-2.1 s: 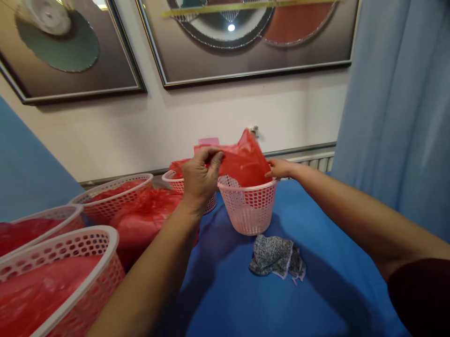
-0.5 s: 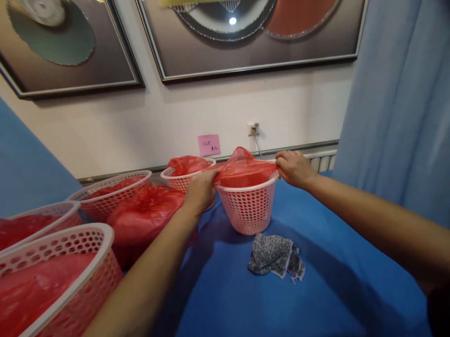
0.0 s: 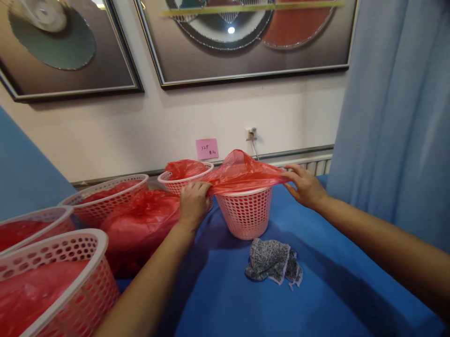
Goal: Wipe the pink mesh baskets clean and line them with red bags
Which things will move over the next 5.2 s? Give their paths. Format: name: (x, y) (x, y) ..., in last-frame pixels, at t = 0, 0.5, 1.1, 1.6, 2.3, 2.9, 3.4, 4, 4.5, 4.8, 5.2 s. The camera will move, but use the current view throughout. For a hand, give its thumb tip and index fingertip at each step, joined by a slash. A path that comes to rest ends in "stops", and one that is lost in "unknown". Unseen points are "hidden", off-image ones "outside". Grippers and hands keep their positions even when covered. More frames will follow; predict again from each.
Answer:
empty red plastic bag: (242, 174) (240, 178) (240, 183) (248, 180) (245, 180) (244, 180) (245, 184) (244, 182) (250, 179) (250, 180) (244, 181)
left hand: (205, 193)/(211, 186) (198, 204)/(205, 201) (209, 200)/(215, 191) (229, 199)/(229, 190) (209, 193)/(213, 193) (214, 192)/(215, 192) (207, 190)/(208, 187) (227, 199)/(227, 197) (229, 185)/(226, 181) (224, 180)/(216, 175) unknown
right hand: (287, 182)/(280, 177) (280, 194)/(275, 195) (261, 199)/(249, 192) (282, 178)/(272, 174) (272, 191)/(263, 192) (274, 187)/(272, 192) (273, 185)/(274, 192) (274, 182)/(271, 186) (248, 199)/(239, 193) (244, 200)/(242, 194) (248, 196)/(247, 188)

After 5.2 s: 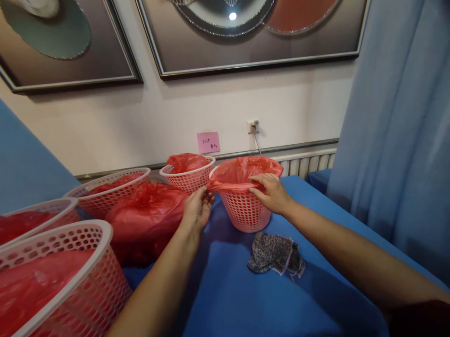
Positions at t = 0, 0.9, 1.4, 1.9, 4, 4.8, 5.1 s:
right hand: (250, 190)/(248, 182) (249, 199)/(241, 187) (285, 181)/(272, 176) (267, 192)/(258, 181) (267, 197)/(255, 189) (265, 172)/(257, 162) (265, 166)/(268, 173)

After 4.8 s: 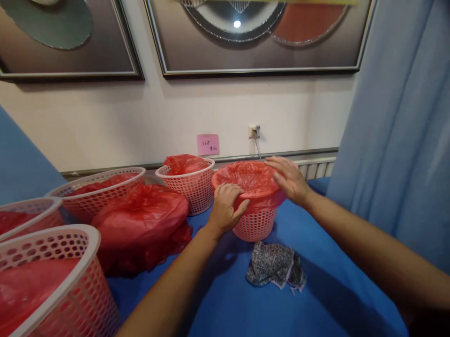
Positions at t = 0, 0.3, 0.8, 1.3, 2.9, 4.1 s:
pink mesh basket: (252, 208) (253, 207) (253, 204) (253, 201) (282, 183) hidden
empty red plastic bag: (250, 182) (252, 183) (253, 181) (254, 180) (283, 162) hidden
left hand: (249, 201)/(247, 195) (245, 195)/(240, 196) (227, 171)/(230, 167) unknown
right hand: (270, 178)/(261, 167) (267, 172)/(269, 179) (271, 193)/(267, 183) (269, 191)/(265, 187) (307, 170)/(306, 170) unknown

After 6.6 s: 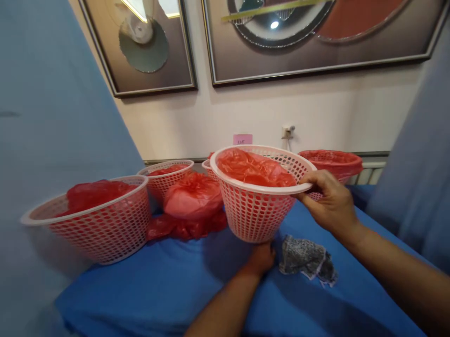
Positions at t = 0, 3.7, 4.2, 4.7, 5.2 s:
pink mesh basket: (259, 194) (293, 193) (292, 193) (290, 193) (279, 191)
filled red plastic bag: (255, 173) (149, 258) (151, 258) (153, 258) (160, 227)
left hand: (274, 252)/(280, 243) (142, 226)/(138, 222) unknown
right hand: (294, 191)/(299, 189) (283, 196)/(292, 199) (287, 198)/(294, 201) (291, 196)/(288, 195) (276, 197)/(267, 191)

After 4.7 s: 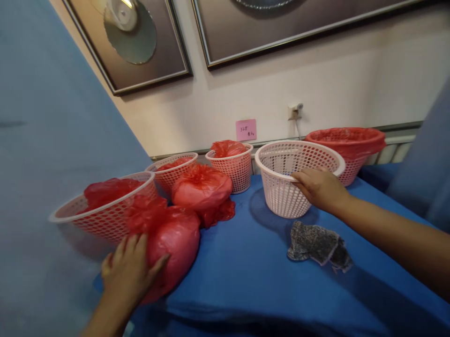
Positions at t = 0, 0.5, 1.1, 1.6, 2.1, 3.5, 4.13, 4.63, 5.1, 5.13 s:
pink mesh basket: (295, 178) (284, 177) (280, 185) (297, 181) (296, 177) (287, 178) (287, 179) (288, 180) hidden hidden
filled red plastic bag: (166, 245) (168, 217) stops
gray speckled cloth: (318, 244) (318, 244) (304, 235) (325, 212) (290, 173) (308, 174) (322, 172) (315, 173) (288, 184) (289, 181)
left hand: (166, 250)/(157, 230) (258, 186)/(251, 172) (276, 174)/(277, 171) (287, 201)/(284, 197) (278, 191)/(278, 188) (278, 212)/(287, 205) unknown
right hand: (295, 182)/(293, 180) (279, 184)/(269, 178) (308, 241)/(299, 231) (335, 224)/(337, 202) (289, 192)/(289, 173) (307, 191)/(305, 176) (319, 187)/(317, 174) (316, 190)/(313, 176) (290, 205)/(280, 192) (296, 201)/(288, 188)

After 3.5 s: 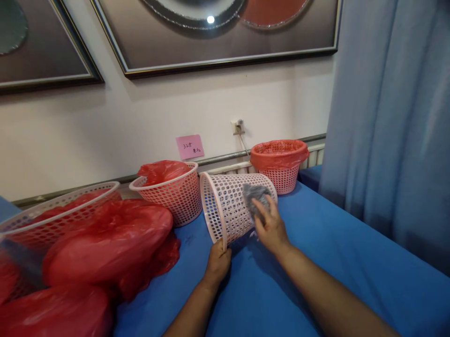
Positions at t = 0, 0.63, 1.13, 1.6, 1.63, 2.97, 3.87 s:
gray speckled cloth: (256, 198) (269, 193) (263, 195) (234, 219) (235, 214) (236, 214) (267, 194)
right hand: (259, 217)/(253, 201) (269, 210)/(265, 195) (267, 213)/(262, 199) (242, 242)/(228, 229) (248, 234)/(237, 220) (251, 234)/(240, 220) (271, 210)/(268, 197)

